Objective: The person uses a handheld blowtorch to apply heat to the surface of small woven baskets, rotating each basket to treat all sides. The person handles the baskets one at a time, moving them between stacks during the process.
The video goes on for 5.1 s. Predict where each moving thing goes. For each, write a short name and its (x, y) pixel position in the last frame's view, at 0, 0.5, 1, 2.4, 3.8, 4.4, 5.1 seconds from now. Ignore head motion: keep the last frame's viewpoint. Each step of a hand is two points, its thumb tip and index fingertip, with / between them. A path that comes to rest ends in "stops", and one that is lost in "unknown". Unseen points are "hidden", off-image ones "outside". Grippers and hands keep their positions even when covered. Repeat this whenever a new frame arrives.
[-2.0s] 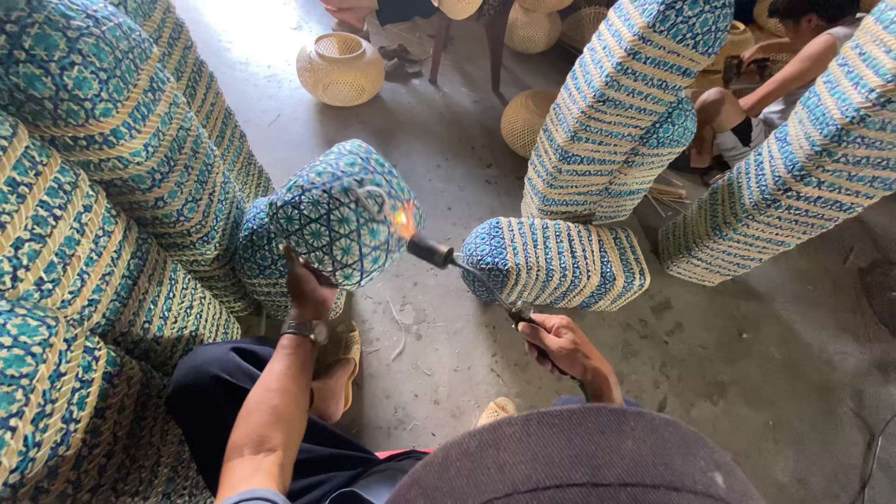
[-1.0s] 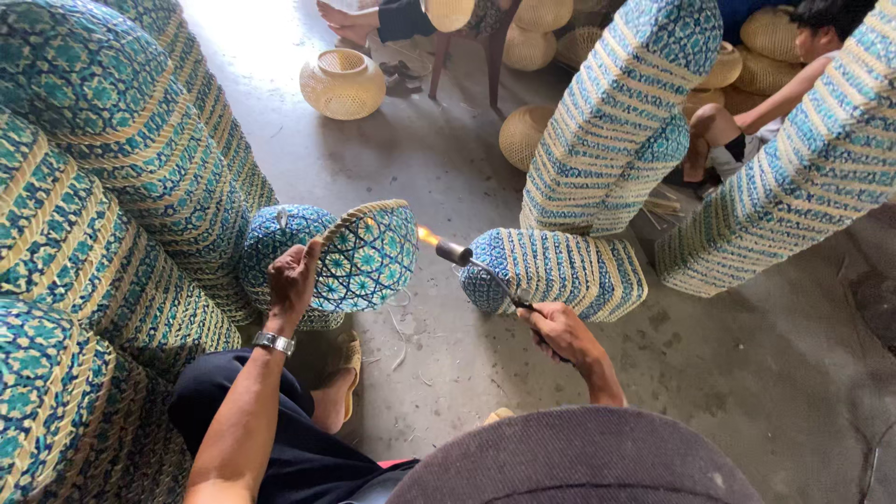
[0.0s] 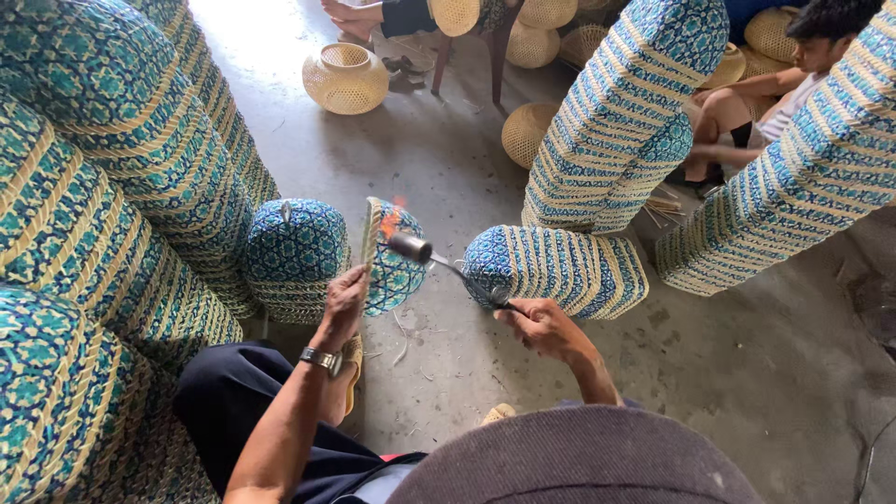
handheld gas blowtorch: (466, 280) (470, 295) (482, 280) (513, 272) (469, 252) (539, 247) (514, 263)
blue patterned woven basket: (392, 256) (359, 235) (368, 234) (355, 187) (408, 236) (441, 294) (444, 331)
left hand: (367, 274)/(376, 269) (344, 253)/(345, 243) (323, 245)/(330, 237) (369, 261)/(380, 245) (407, 310)/(418, 294) (459, 345)/(451, 309) (388, 331)/(398, 323)
right hand: (501, 315)/(499, 324) (506, 333)/(502, 341) (515, 321)/(521, 342) (539, 308)/(545, 321) (489, 297)/(496, 294) (517, 291)/(521, 302) (520, 304)/(522, 317)

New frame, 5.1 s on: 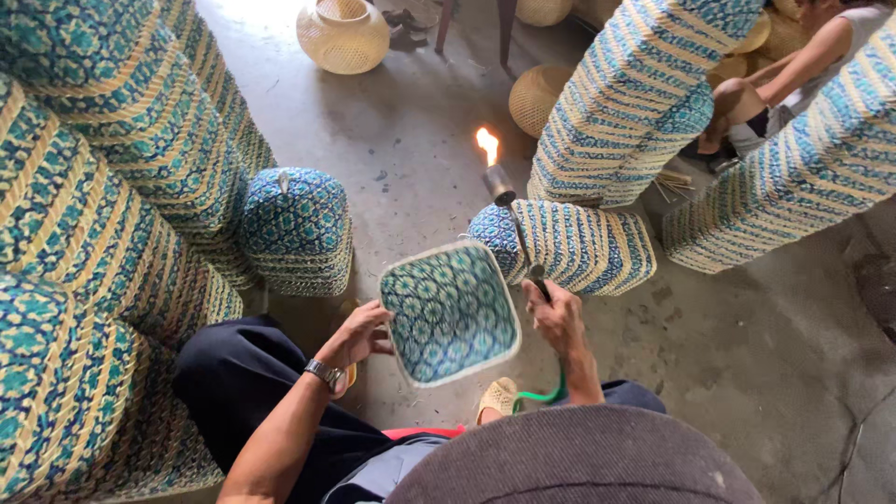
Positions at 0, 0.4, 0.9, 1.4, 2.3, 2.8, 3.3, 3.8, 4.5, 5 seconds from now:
handheld gas blowtorch: (522, 245) (438, 300) (440, 275) (439, 272) (451, 280) (434, 288) (467, 281) (491, 268) (464, 262) (512, 275)
blue patterned woven basket: (448, 314) (421, 270) (409, 272) (407, 261) (382, 245) (387, 246) (361, 224) (374, 225) (406, 234) (389, 235)
left hand: (391, 314)/(401, 305) (379, 303)/(380, 289) (375, 308)/(370, 291) (374, 306)/(368, 292) (357, 297)/(360, 296) (362, 300)/(358, 300) (362, 287)/(359, 292) (348, 283)/(340, 267) (365, 272)/(364, 261) (339, 244)/(339, 238)
right hand: (527, 287)/(528, 301) (471, 330)/(477, 349) (471, 308)/(478, 322) (460, 307)/(463, 321) (470, 317)/(478, 325) (458, 318)/(462, 325) (489, 319)/(494, 326) (512, 305)/(522, 322) (491, 295)/(494, 295) (536, 310)/(542, 335)

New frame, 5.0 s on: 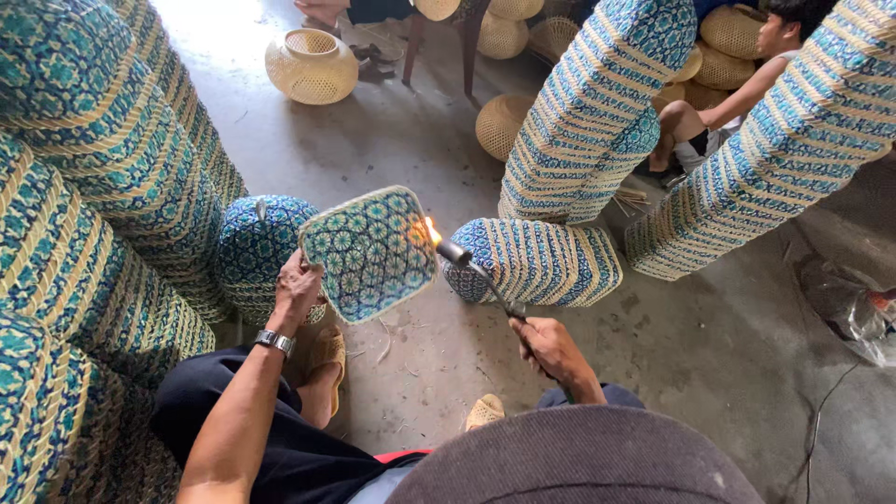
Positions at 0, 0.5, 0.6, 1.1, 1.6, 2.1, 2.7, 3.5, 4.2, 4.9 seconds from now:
handheld gas blowtorch: (491, 287) (446, 293) (451, 292) (490, 253) (494, 258) (424, 311) (503, 284) (476, 265) (477, 246) (467, 236)
blue patterned woven basket: (370, 253) (401, 272) (400, 272) (419, 317) (418, 295) (409, 289) (368, 282) (328, 234) (270, 213) (277, 204)
left hand: (320, 264)/(319, 258) (347, 266)/(351, 270) (344, 266)/(346, 276) (367, 279)/(364, 285) (433, 375)/(438, 366) (401, 359)/(401, 357) (352, 307)/(356, 291) (266, 259)/(277, 251) (264, 250)/(249, 240) (296, 197)/(250, 180)
right hand: (515, 320)/(523, 344) (470, 324)/(483, 340) (482, 326)/(481, 332) (479, 302)/(489, 304) (487, 298)/(493, 306) (458, 341)/(462, 351) (532, 318)/(541, 339) (508, 307)/(511, 324) (497, 283)/(497, 296) (486, 276)/(491, 291)

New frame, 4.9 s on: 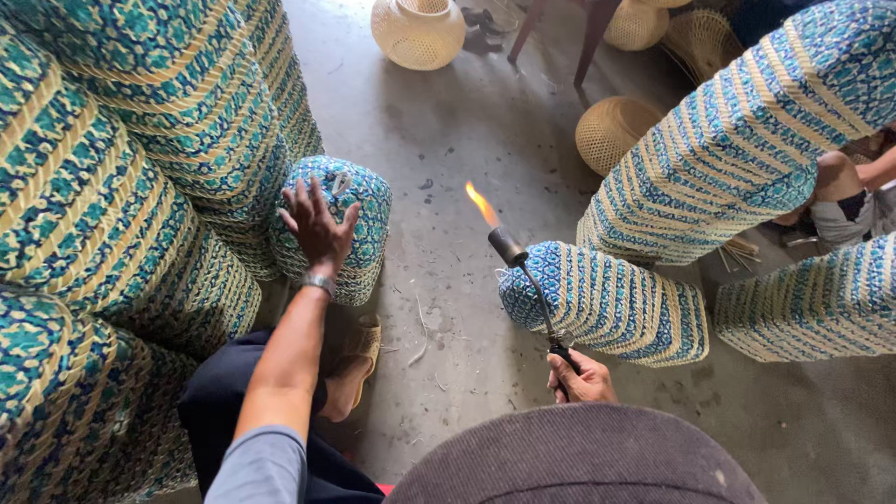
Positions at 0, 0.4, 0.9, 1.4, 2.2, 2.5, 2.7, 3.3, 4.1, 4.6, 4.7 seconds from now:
handheld gas blowtorch: (540, 301) (598, 295) (531, 273) (502, 323) (496, 329) (486, 322) (477, 320) stops
blue patterned woven basket: (333, 210) (337, 230) stops
blue patterned woven basket: hidden hidden hidden outside outside outside outside (542, 436) stops
blue patterned woven basket: hidden hidden hidden hidden outside outside outside (573, 443) stops
short stack of blue woven baskets: hidden hidden outside outside outside outside outside outside outside (621, 404) (621, 420)
left hand: (355, 206)/(310, 179) (344, 206)/(297, 176) (514, 336)/(525, 335) (510, 344)/(514, 347) (498, 345)/(498, 351) (492, 342)/(496, 348) (483, 342)/(491, 346) (482, 341)/(489, 344) (485, 350)/(496, 356) (488, 358)/(498, 362) (487, 357)/(497, 361)
right hand: (553, 359)/(555, 377) (592, 349)/(587, 361) (512, 346)/(538, 322) outside outside outside outside (624, 501)/outside outside (677, 452)/(680, 446) (673, 453)/(703, 458)

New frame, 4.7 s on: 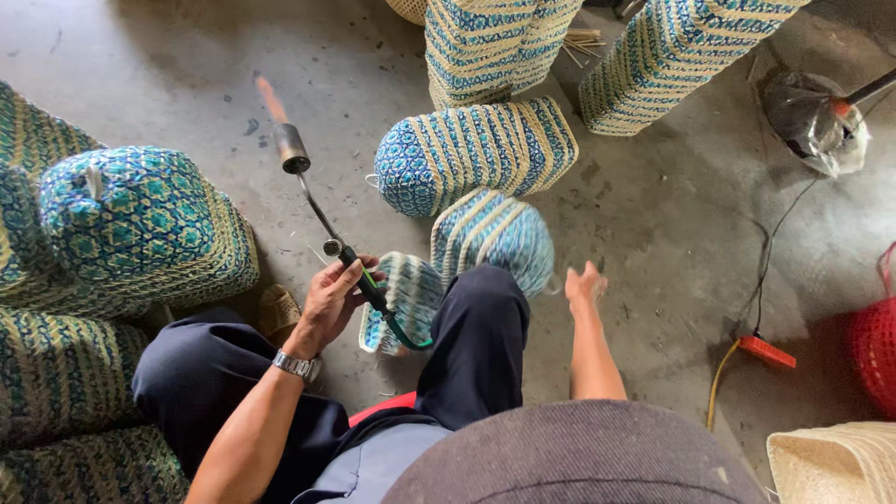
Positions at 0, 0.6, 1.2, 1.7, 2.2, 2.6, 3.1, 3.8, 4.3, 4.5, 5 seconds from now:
handheld gas blowtorch: (328, 231) (423, 181) (426, 187) (418, 209) (411, 234) (448, 221) (428, 249) (426, 233) (425, 238) (422, 244) (411, 256)
blue patterned woven basket: (385, 305) (385, 305) (396, 294) (382, 290) (357, 322) (322, 280) (237, 275) (192, 252) (164, 227) (153, 221) (132, 197)
blue patterned woven basket: (419, 298) (419, 298) (433, 295) (423, 273) (401, 278) (391, 304) stops
left hand: (355, 266)/(371, 265) (414, 236)/(418, 223) (424, 298)/(419, 303) (404, 274)/(409, 288) (397, 294)/(401, 299) (287, 287)/(284, 262) (143, 241)/(161, 275) (77, 253)/(115, 250) (69, 254)/(105, 223) (71, 249)/(104, 215) (116, 251)/(145, 228)
right hand: (570, 263)/(593, 255) (429, 241)/(429, 217) (438, 251)/(443, 252) (411, 270)/(451, 249) (407, 282)/(442, 272) (468, 265)/(472, 271) (467, 288)/(470, 283) (477, 274)/(478, 277) (473, 276)/(489, 287) (470, 282)/(479, 288) (457, 293)/(459, 292)

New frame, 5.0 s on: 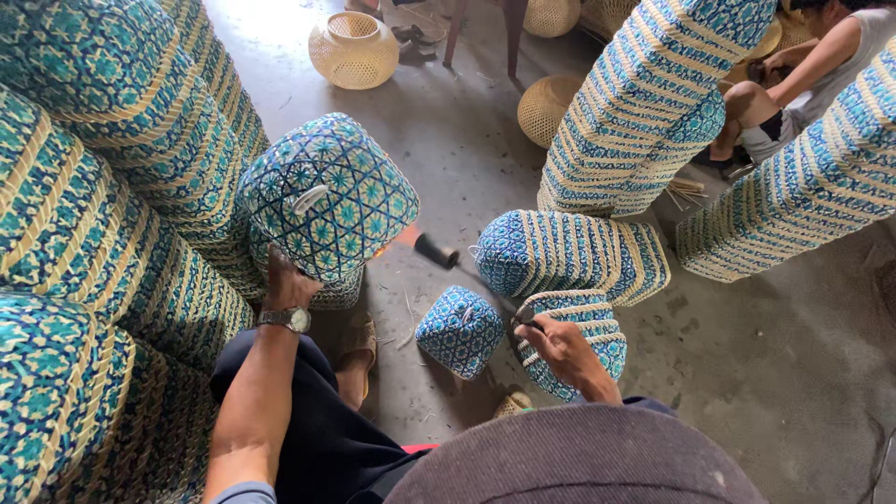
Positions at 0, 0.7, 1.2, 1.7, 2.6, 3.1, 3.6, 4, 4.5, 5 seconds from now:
handheld gas blowtorch: (493, 293) (511, 281) (513, 275) (502, 284) (502, 281) (487, 286) (489, 298) (493, 278) (519, 293) (528, 279)
blue patterned woven basket: (329, 197) (332, 226) (347, 243) (355, 257) (367, 248) (383, 243) (356, 212) (361, 215) (365, 210) (370, 223)
left hand: (288, 236)/(310, 226) (256, 213)/(277, 212) (281, 199)/(282, 227) (305, 211)/(300, 245) (315, 245)/(327, 253) (359, 265)/(368, 257) (332, 243)/(338, 228) (322, 245)/(326, 229) (300, 232)/(314, 220) (294, 219)/(303, 209)
right hand: (523, 331)/(524, 335) (543, 324)/(555, 345) (547, 314)/(554, 333) (539, 319)/(547, 340) (532, 318)/(543, 337) (513, 328)/(524, 334) (519, 339)/(522, 341) (524, 321)/(525, 326) (552, 325)/(555, 344) (564, 320)/(569, 342)

